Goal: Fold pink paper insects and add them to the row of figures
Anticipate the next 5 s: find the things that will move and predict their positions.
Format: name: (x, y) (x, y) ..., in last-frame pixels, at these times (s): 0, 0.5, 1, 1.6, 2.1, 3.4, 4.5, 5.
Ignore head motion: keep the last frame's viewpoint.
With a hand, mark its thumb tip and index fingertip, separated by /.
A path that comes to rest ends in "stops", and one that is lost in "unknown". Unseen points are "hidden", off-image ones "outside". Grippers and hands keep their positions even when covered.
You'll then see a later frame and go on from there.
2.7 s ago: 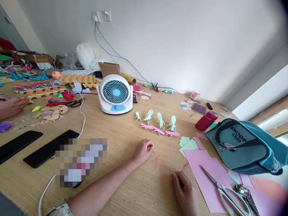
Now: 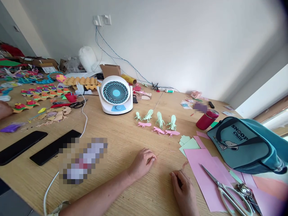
pink paper sheet: (206, 178) (206, 178) (206, 178) (206, 178) (206, 178) (196, 174) (169, 174) (150, 175)
large scissors with pale handles: (225, 190) (225, 190) (225, 190) (227, 191) (239, 186) (245, 188) stops
left hand: (153, 158)/(156, 161) (153, 159)/(157, 162) (155, 158)/(157, 161) (154, 158)/(156, 162) (153, 159)/(156, 162) (154, 158)/(156, 162) (155, 159)/(157, 151) (137, 145)/(137, 146)
right hand: (172, 173)/(171, 180) (172, 172)/(171, 179) (180, 181)/(176, 185) (228, 195)/(231, 192) (241, 192)/(244, 195) (206, 210)/(204, 192) unknown

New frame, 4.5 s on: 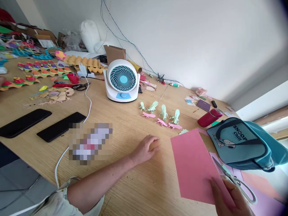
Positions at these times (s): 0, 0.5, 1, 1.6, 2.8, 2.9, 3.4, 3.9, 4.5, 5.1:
pink paper sheet: (174, 163) (160, 161) (145, 146) (155, 146) (152, 149) (152, 148) (152, 148) (153, 148) (154, 153) (163, 159)
pile of green and pink paper scraps: (191, 138) (191, 138) (191, 138) (191, 138) (202, 147) (203, 146) (202, 151) (205, 154) (203, 151) (203, 151)
left hand: (159, 149)/(160, 142) (143, 134)/(143, 135) (139, 126)/(140, 127) (140, 126)/(141, 127) (142, 129)/(144, 130) (142, 130)/(143, 130) (142, 129)/(145, 129) (143, 130)/(145, 129) (146, 133)/(148, 133) (151, 140)/(145, 143)

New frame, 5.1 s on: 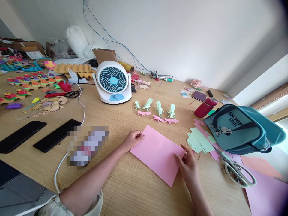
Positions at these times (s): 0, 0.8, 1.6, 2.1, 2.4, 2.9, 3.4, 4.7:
pink paper sheet: (158, 154) (156, 157) (159, 173) (161, 163) (161, 163) (161, 162) (161, 161) (169, 161)
left hand: (146, 136)/(141, 140) (144, 135)/(146, 137) (154, 143)/(161, 137) (140, 119)/(144, 114) (139, 114)/(142, 110) (141, 114)/(142, 112) (145, 114)/(145, 114) (156, 132)/(158, 131)
right hand: (176, 153)/(180, 145) (181, 159)/(177, 148) (167, 170)/(163, 167) (170, 163)/(167, 159) (170, 163)/(166, 159) (169, 162)/(166, 158) (168, 162)/(166, 158) (176, 161)/(175, 153)

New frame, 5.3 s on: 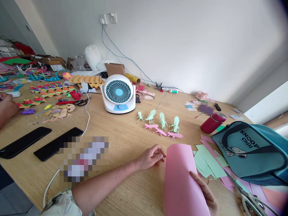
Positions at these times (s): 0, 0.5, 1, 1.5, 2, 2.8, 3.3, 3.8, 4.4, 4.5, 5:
pink paper sheet: (184, 181) (185, 181) (170, 182) (165, 181) (164, 175) (167, 173) (168, 179) (186, 167) (177, 179) stops
left hand: (164, 155)/(163, 155) (166, 159)/(167, 154) (161, 163)/(160, 156) (157, 163)/(160, 161) (159, 161)/(159, 159) (158, 170)/(162, 165) (158, 167)/(162, 162) (163, 169)/(163, 161) (165, 166)/(156, 168) (165, 164)/(155, 168) (163, 163)/(152, 168)
right hand: (189, 188)/(190, 175) (199, 190)/(196, 179) (176, 188)/(176, 172) (174, 194)/(169, 181) (178, 190)/(172, 181) (175, 193)/(170, 186) (177, 192)/(172, 180) unknown

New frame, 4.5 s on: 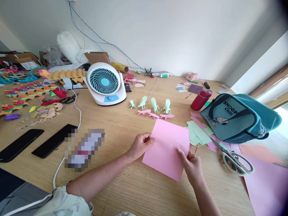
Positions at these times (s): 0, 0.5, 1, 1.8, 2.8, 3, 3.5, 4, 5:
pink paper sheet: (167, 148) (167, 149) (167, 152) (167, 150) (167, 147) (169, 141) (166, 141) (167, 146) (166, 148)
left hand: (156, 140)/(149, 145) (156, 140)/(147, 146) (157, 142)/(154, 147) (157, 145)/(159, 141) (158, 149)/(160, 145) (157, 147)/(159, 146) (156, 141)/(156, 140) (157, 144)/(155, 146) (158, 143)/(154, 132)
right hand: (177, 150)/(177, 160) (177, 148)/(175, 150) (175, 149)/(174, 152) (183, 146)/(179, 140) (171, 161)/(168, 149) (175, 153)/(170, 152) (174, 151)/(173, 158) (179, 147)/(177, 149) (177, 149)/(176, 146)

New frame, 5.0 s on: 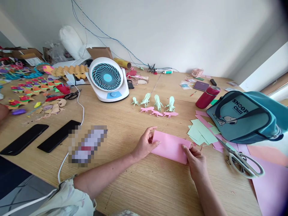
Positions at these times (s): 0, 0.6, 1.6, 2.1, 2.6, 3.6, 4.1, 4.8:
left hand: (161, 142)/(158, 130) (160, 140)/(156, 143) (159, 140)/(157, 143) (160, 140)/(158, 142) (159, 140)/(158, 142) (160, 140)/(157, 144) stops

